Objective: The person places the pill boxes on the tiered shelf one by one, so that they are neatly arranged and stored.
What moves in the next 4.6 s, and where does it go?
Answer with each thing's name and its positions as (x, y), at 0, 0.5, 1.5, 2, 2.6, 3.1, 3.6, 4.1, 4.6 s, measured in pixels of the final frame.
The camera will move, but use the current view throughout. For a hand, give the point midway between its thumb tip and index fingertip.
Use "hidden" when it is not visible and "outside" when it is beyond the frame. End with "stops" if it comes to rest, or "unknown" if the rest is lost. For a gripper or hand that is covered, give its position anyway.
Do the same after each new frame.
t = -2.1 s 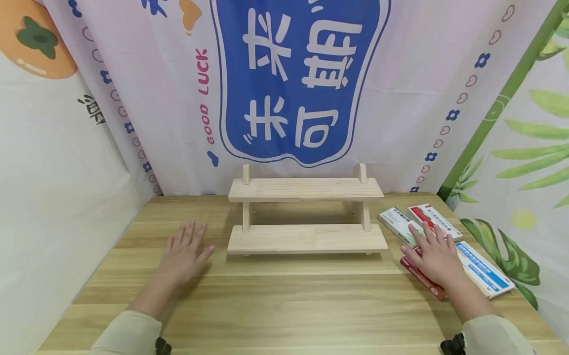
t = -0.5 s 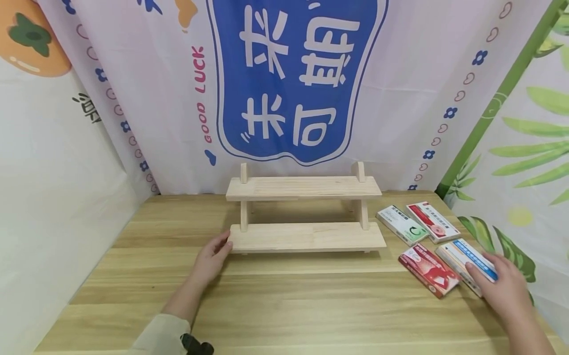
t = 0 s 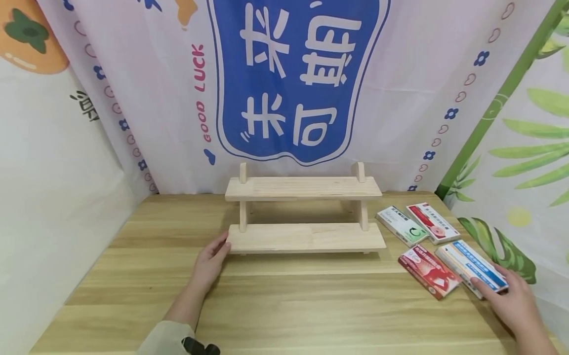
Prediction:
blue and white pill box: (471, 267) (471, 268) (459, 230) (434, 209) (384, 185) (347, 180) (315, 180) (288, 185) (278, 187)
right hand: (478, 268) (477, 275) (464, 241) (439, 218) (388, 194) (352, 187) (320, 188) (292, 191) (282, 192)

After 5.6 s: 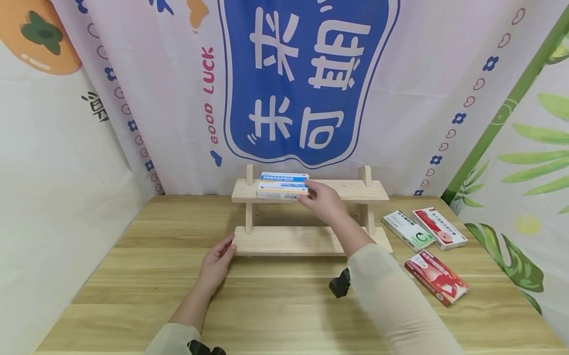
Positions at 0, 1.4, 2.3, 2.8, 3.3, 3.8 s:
right hand: (293, 188) (371, 210) (424, 259) (434, 277) (435, 285) (438, 282)

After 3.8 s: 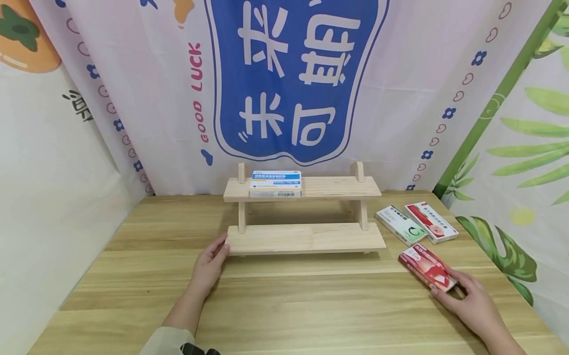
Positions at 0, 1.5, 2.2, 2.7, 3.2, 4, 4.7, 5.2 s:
red pill box: (429, 269) (410, 210) (367, 190) (342, 189) (334, 190) (336, 185) stops
right hand: (430, 276) (407, 214) (369, 194) (345, 194) (337, 195) (343, 188) (351, 187) (377, 196)

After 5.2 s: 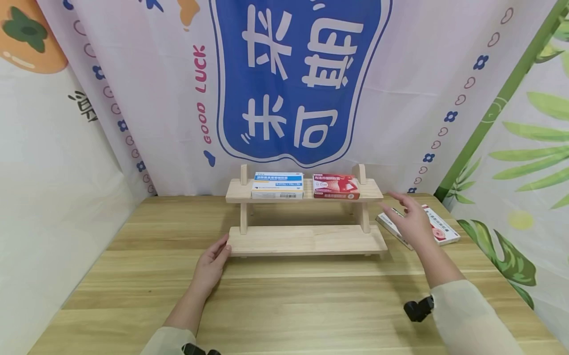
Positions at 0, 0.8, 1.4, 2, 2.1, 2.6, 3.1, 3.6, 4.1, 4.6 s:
green and white pill box: (395, 227) (401, 226) (402, 227) (402, 227) (402, 227) (405, 229) (413, 227) (416, 226) (409, 226) (382, 226)
right hand: (379, 199) (401, 224) (404, 231) (403, 236) (403, 236) (406, 236) (416, 236) (422, 237) (416, 237) (392, 236)

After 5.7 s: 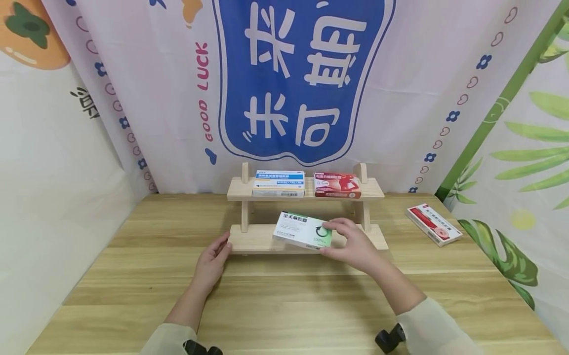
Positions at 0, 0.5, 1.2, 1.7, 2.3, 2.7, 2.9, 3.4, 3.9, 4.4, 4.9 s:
green and white pill box: (302, 232) (285, 235) (275, 239) stops
right hand: (313, 238) (294, 240) (285, 244) (286, 240) (287, 238) (305, 233) (315, 231) (355, 226) (395, 222) (424, 224) (431, 229)

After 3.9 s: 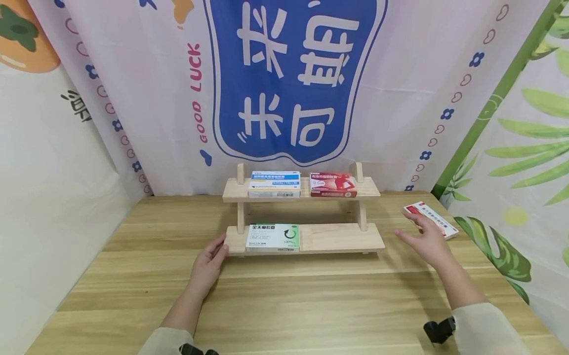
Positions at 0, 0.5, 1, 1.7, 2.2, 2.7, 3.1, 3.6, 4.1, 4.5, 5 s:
white pill box with red band: (431, 219) (427, 219) (427, 220) (428, 221) (431, 224) (440, 225) (437, 223) (412, 221) (381, 226) (357, 233) (338, 243)
right hand: (391, 221) (420, 222) (427, 227) (429, 232) (432, 234) (443, 236) (443, 238) (422, 236) (391, 239) (368, 244) (350, 252)

